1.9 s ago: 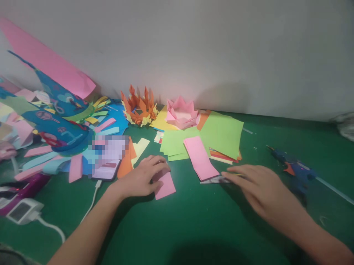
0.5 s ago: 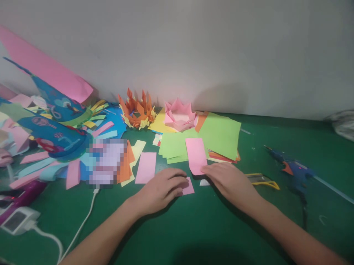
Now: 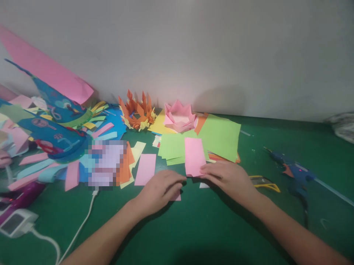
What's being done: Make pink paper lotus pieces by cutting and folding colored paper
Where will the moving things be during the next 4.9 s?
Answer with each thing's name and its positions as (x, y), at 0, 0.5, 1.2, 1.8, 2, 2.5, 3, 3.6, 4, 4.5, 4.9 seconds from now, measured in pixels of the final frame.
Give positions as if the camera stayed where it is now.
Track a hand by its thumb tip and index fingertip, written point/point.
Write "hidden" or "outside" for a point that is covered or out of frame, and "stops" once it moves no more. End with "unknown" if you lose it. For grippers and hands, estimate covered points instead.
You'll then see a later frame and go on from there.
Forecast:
stack of pink paper strips: (195, 157) (196, 154) (198, 155) (198, 154) (198, 154) (198, 154) (198, 154) (198, 154) (196, 158) (192, 153) (198, 146)
pink paper strip: hidden (183, 170) (182, 162) (182, 164) (182, 162) (180, 162) (182, 163) (185, 162) (172, 156) (171, 156) (177, 165)
left hand: (181, 185)/(187, 181) (179, 168)/(176, 160) (188, 183)/(182, 171) (185, 178)/(175, 167) (183, 179)/(189, 182) (187, 182)/(190, 178) (187, 185)/(191, 176) (182, 182)/(187, 176) (173, 174)/(175, 169) (173, 172)/(173, 168) (176, 178)/(179, 180)
right hand: (204, 171)/(202, 173) (198, 184)/(186, 179) (192, 178)/(197, 181) (194, 176)/(201, 173) (195, 175)/(202, 173) (196, 176)/(201, 175) (195, 179)/(200, 178) (198, 176)/(204, 177) (197, 180)/(199, 175) (204, 168)/(197, 169) (215, 158)/(210, 158)

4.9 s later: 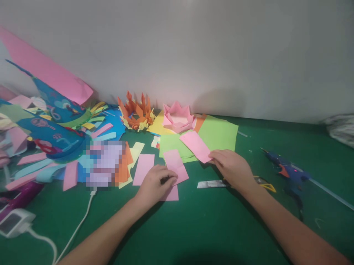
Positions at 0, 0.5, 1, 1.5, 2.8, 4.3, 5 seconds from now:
yellow utility knife: (227, 183) (235, 183) (216, 174) (216, 173) (217, 176) (216, 174) (213, 176)
left hand: (174, 178)/(177, 180) (172, 177)/(172, 168) (171, 178)/(174, 171) (171, 179)/(176, 166) (174, 178)/(178, 177) (173, 174)/(177, 182) (173, 174)/(177, 182)
right hand: (213, 158)/(208, 158) (233, 188)/(226, 175) (218, 178)/(212, 171) (216, 177)/(209, 169) (214, 180)/(203, 174) (216, 176)/(201, 176) (210, 181)/(202, 178)

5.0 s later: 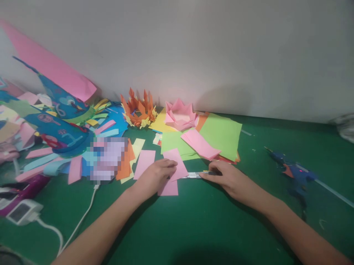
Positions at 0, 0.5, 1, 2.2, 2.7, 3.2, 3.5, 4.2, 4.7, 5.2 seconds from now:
yellow utility knife: (215, 174) (211, 175) (210, 176) (222, 176) (229, 174) stops
stack of pink paper strips: (200, 144) (200, 144) (200, 144) (200, 144) (200, 144) (199, 145) (199, 145) (197, 144) (191, 138) (191, 137)
pink paper strip: (176, 163) (175, 162) (176, 163) (173, 162) (172, 164) (147, 161) (151, 162) (142, 165) stops
pink paper strip: hidden hidden hidden hidden hidden hidden hidden hidden (192, 153) (174, 169)
left hand: (174, 170)/(177, 179) (175, 178)/(177, 178) (172, 176)/(180, 176) (174, 171)/(174, 156) (165, 161)/(167, 151) (138, 154)/(145, 152) (149, 155)/(153, 155) (174, 170)/(181, 172) (176, 164)/(174, 158) (178, 165)/(169, 155)
right hand: (210, 179)/(203, 176) (211, 178)/(200, 177) (207, 179)/(201, 178) (192, 198)/(184, 179) (193, 198)/(184, 181) (223, 163)/(211, 152) (221, 158)/(213, 153) (213, 156)/(210, 156) (205, 169)/(196, 164) (195, 177)/(187, 175)

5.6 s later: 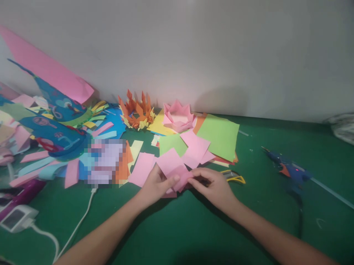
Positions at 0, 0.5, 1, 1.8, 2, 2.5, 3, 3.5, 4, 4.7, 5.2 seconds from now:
yellow utility knife: (227, 175) (227, 175) (227, 175) (227, 175) (227, 175) (205, 184) (206, 170) (206, 171) (206, 170) (208, 172) (207, 174)
pink paper strip: (174, 169) (175, 169) (173, 166) (177, 164) (174, 164) (171, 161) stops
left hand: (180, 175)/(177, 165) (184, 177)/(177, 167) (190, 182)/(182, 178) (174, 171)/(164, 156) (174, 168)/(161, 154) (169, 169)/(174, 166) (173, 177)/(173, 165) (173, 177)/(172, 167) (173, 172)/(175, 176) (167, 172)/(175, 177) (167, 172)/(174, 177)
right hand: (188, 179)/(188, 180) (190, 177)/(195, 174) (189, 177)/(195, 178) (191, 174)/(202, 172) (190, 179)/(196, 175) (211, 186)/(201, 187) (210, 176)/(202, 168) (211, 176)/(201, 170) (209, 173)/(195, 171) (210, 175)/(196, 174) (207, 177)/(193, 175)

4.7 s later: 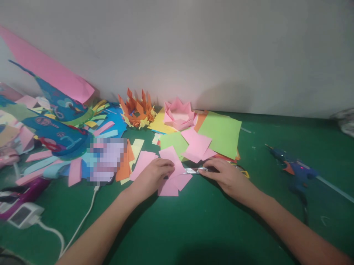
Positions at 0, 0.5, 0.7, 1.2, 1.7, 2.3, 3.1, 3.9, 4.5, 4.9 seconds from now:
yellow utility knife: (209, 170) (209, 172) (208, 172) (205, 174) (203, 174) (226, 171) stops
pink paper strip: (172, 160) (172, 160) (172, 161) (171, 161) (171, 161) (171, 160) (149, 153) (142, 161) stops
pink paper strip: (197, 148) (197, 148) (197, 148) (197, 148) (197, 148) (197, 148) (197, 148) (191, 154) (174, 154) (174, 155)
left hand: (169, 170)/(176, 175) (168, 170)/(175, 175) (169, 170)/(176, 175) (169, 170)/(176, 175) (169, 170)/(176, 175) (162, 157)/(163, 148) (139, 147)/(137, 140) (170, 159)/(171, 156) (176, 166)/(177, 165) (179, 167)/(175, 170)
right hand: (212, 172)/(198, 172) (209, 175)/(194, 173) (207, 175)/(193, 174) (206, 176)/(192, 174) (204, 177)/(189, 176) (195, 191)/(183, 179) (190, 199)/(180, 182) (197, 184)/(184, 172) (197, 186)/(184, 174) (196, 176)/(194, 163)

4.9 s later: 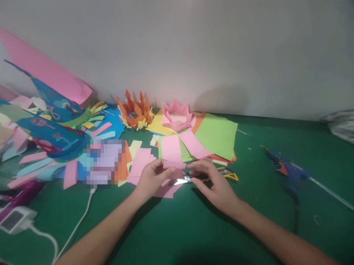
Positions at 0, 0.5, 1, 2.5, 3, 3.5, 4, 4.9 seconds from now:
pink paper strip: (172, 156) (179, 157) (179, 157) (181, 156) (179, 158) (169, 161) (170, 162) (170, 164)
left hand: (177, 168)/(173, 171) (181, 170)/(176, 170) (180, 172)/(167, 158) (172, 173)/(168, 160) (172, 172)/(166, 159) (164, 168)/(165, 162) (166, 171)/(167, 168) (169, 177)/(167, 181)
right hand: (194, 177)/(191, 164) (182, 172)/(186, 179) (181, 175)/(184, 181) (186, 172)/(193, 182) (193, 174)/(194, 178) (200, 182)/(192, 176) (202, 179)/(192, 175) (201, 172)/(192, 166)

